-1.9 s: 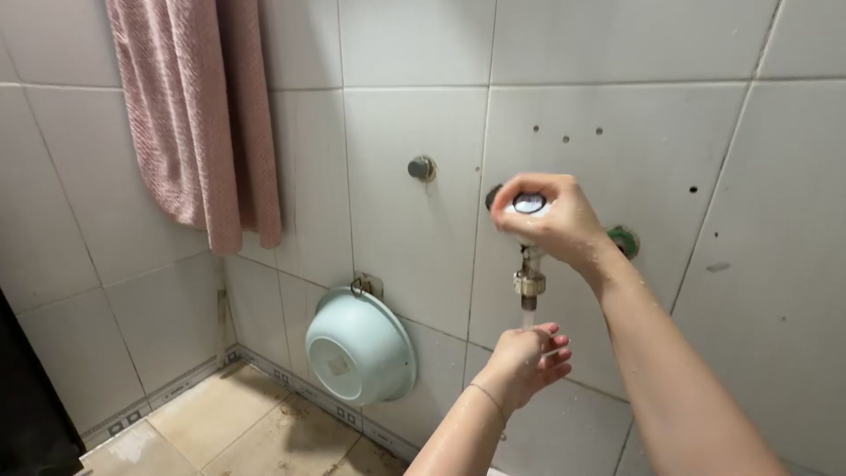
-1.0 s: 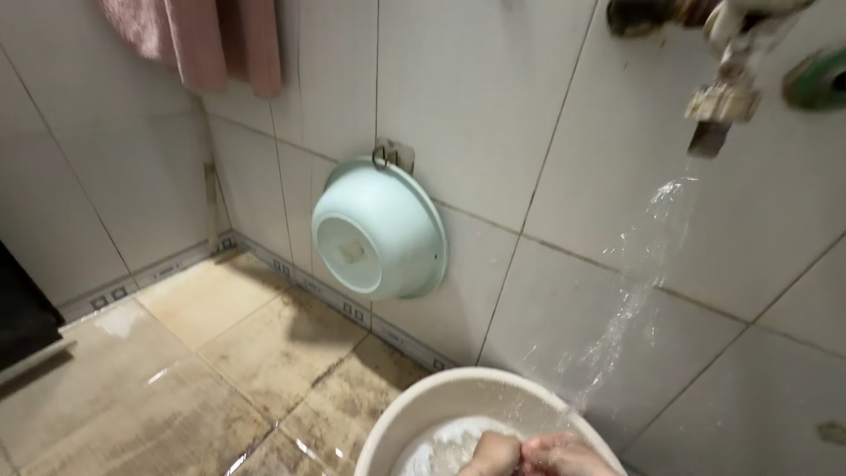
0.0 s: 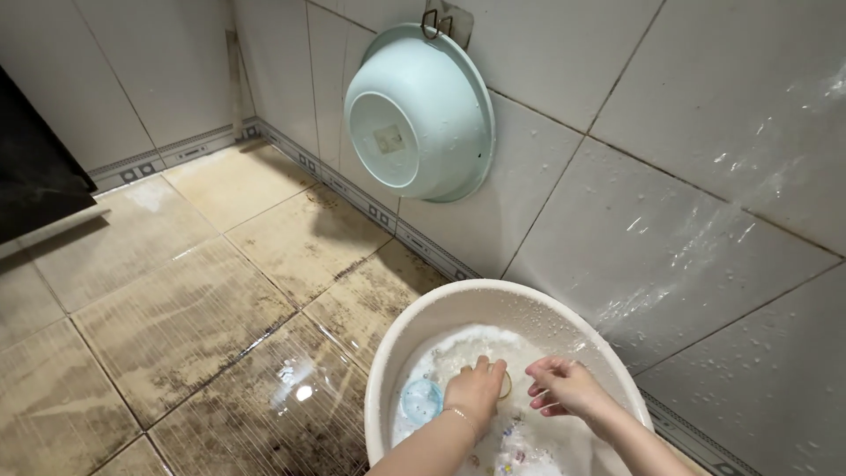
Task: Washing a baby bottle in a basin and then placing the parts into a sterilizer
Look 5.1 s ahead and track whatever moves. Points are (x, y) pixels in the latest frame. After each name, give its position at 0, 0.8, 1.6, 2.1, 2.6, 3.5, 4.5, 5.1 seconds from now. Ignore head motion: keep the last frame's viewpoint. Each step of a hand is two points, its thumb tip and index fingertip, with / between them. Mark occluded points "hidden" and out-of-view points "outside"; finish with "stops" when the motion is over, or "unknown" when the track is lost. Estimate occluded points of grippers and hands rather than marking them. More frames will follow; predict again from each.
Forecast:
clear amber baby bottle: (500, 383) (529, 385) (534, 370) (527, 367) (540, 360) (537, 375) (527, 372) (534, 367)
left hand: (482, 419)/(497, 372) (506, 349)/(516, 382) (501, 339)/(540, 380) (503, 328)/(516, 337) (549, 370)/(537, 339) (513, 348)/(535, 366) (531, 335)/(524, 353) (486, 332)/(506, 376)
right hand: (531, 368)/(532, 376) (519, 345)/(516, 373) (530, 401)/(536, 344) (519, 337)/(531, 342) (541, 348)/(544, 365) (516, 356)/(536, 359) (526, 340)/(523, 352) (529, 375)/(533, 343)

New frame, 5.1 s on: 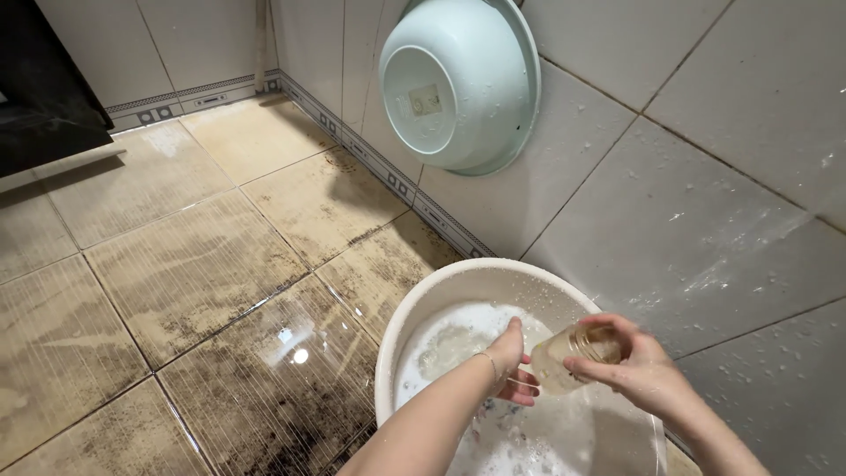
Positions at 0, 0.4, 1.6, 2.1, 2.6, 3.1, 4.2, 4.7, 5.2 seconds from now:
clear amber baby bottle: (575, 357) (559, 337) (574, 344) (564, 343) (565, 354) (553, 344) (564, 361) (581, 368) (586, 358)
left hand: (518, 315)/(531, 362) (546, 308)/(557, 344) (585, 318)/(561, 317) (563, 310)/(544, 319) (555, 319)/(568, 348) (534, 311)/(541, 321) (541, 324)/(537, 357) (534, 342)/(519, 363) (568, 325)/(589, 364)
right hand: (570, 365)/(575, 333) (580, 343)/(591, 322) (605, 322)/(569, 341) (590, 328)/(580, 347) (594, 336)/(595, 379) (561, 322)/(523, 358) (565, 348)/(566, 341) (559, 373)/(578, 342) (574, 372)/(580, 312)

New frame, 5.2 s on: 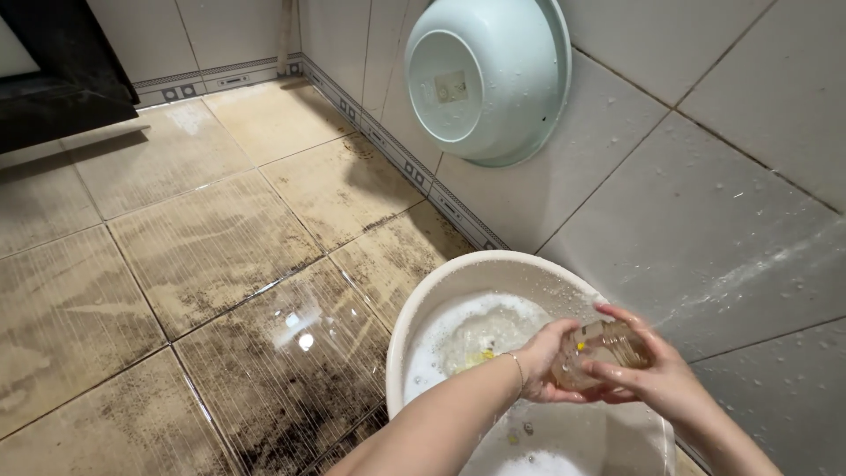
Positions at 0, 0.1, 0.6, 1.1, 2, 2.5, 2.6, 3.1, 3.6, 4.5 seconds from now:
clear amber baby bottle: (599, 354) (597, 352) (603, 360) (588, 347) (563, 372) (504, 328) (506, 326) (532, 339) (511, 336) (486, 293)
blue bottle collar ring: hidden hidden hidden hidden (452, 412) (462, 393) (463, 390) (562, 365) (557, 343) (461, 258)
left hand: (581, 321)/(600, 362) (573, 326)/(583, 340) (621, 372)/(618, 339) (564, 314)/(565, 349) (536, 325)/(541, 343) (483, 305)/(469, 308) (483, 304)/(471, 307) (511, 315)/(502, 313) (493, 309)/(482, 311) (480, 265)/(464, 279)
right hand: (587, 367)/(596, 307) (581, 355)/(595, 325) (603, 343)/(594, 358) (588, 317)/(596, 334) (550, 339)/(513, 377) (459, 398)/(459, 394) (473, 381)/(480, 386) (576, 354)/(570, 343) (574, 337)/(568, 323) (512, 350)/(510, 343)

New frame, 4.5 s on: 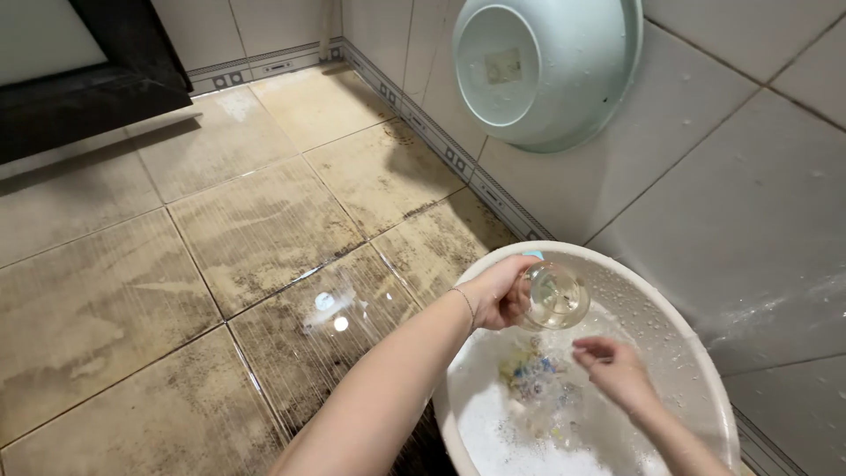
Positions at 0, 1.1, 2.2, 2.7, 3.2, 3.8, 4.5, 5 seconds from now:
clear amber baby bottle: (553, 295) (558, 316) (581, 326) (574, 320) stops
blue bottle collar ring: (531, 258) (536, 286) (564, 297) (552, 292) (559, 292) (558, 290) stops
clear silicone bottle nipple: hidden hidden (624, 343) (628, 361) (621, 353) (621, 359) (618, 364) (623, 358)
left hand: (544, 263)/(528, 278) (559, 272)/(538, 296) (573, 288)/(551, 298) (561, 283)/(548, 292) (568, 283)/(552, 292) (568, 279)/(556, 290) (564, 279)/(549, 289) (563, 278)/(548, 289)
right hand: (574, 355)/(571, 347) (515, 447)/(498, 431) (622, 331)/(628, 332) (628, 339)/(612, 364) (613, 349)/(629, 343) (612, 361)/(617, 350) (615, 364)/(626, 354) (639, 355)/(608, 359)

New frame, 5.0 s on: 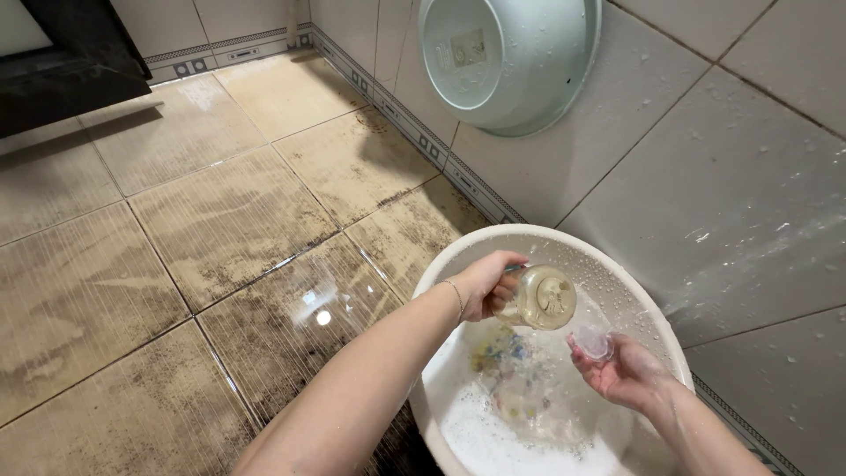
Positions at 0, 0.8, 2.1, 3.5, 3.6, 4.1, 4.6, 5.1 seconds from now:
clear amber baby bottle: (539, 297) (539, 296) (501, 299) (547, 304) (538, 301) (534, 293) (523, 292) (524, 293)
blue bottle collar ring: (514, 268) (514, 267) (493, 249) (540, 259) (530, 253) (523, 247) (511, 245) (511, 246)
clear silicone bottle nipple: (591, 338) (600, 343) (509, 254) (556, 260) (546, 256) (540, 249) (526, 248) (528, 249)
clear bottle straw with white weight: hidden hidden hidden (593, 297) (590, 304) (599, 313) (601, 340) (621, 338)
left hand: (528, 260)/(513, 271) (526, 259)/(515, 267) (504, 242)/(473, 269) (551, 247)/(519, 278) (544, 244)/(514, 277) (531, 237)/(490, 266) (518, 232)/(478, 263) (522, 234)/(481, 264)
right hand: (606, 335)/(577, 340) (609, 329)/(585, 331) (498, 375)/(510, 357) (586, 290)/(575, 302) (594, 281)/(575, 298) (615, 298)/(599, 302) (630, 324)/(617, 314) (645, 321)/(636, 329)

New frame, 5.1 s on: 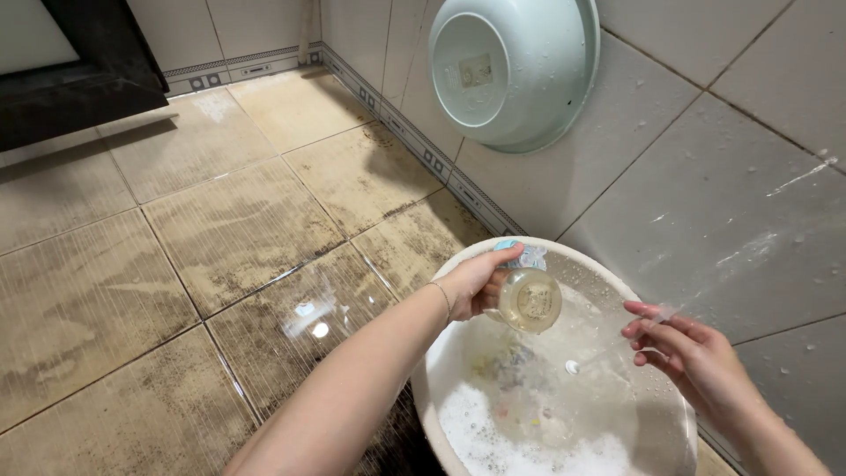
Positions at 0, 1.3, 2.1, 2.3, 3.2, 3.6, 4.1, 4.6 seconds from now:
clear amber baby bottle: (527, 299) (526, 291) (559, 312) (566, 318) outside outside outside (587, 254)
blue bottle collar ring: (516, 255) (518, 245) (620, 257) (624, 257) outside outside outside (610, 185)
clear silicone bottle nipple: (531, 258) (528, 246) (612, 256) (618, 254) outside outside outside (611, 183)
clear bottle straw with white weight: (617, 341) (626, 333) (665, 284) (650, 301) outside outside outside (565, 294)
large cream wash basin: (554, 369) (554, 369) (554, 369) (554, 369) (554, 369) (554, 369) (554, 369) (588, 362)
left hand: (526, 244)/(487, 271) (517, 233)/(485, 266) (594, 244)/(613, 277) (598, 239)/(612, 284) outside outside outside (599, 173)/(610, 205)
right hand: (640, 326)/(631, 333) (642, 323)/(634, 331) (654, 289)/(649, 276) (646, 305)/(630, 297) unknown

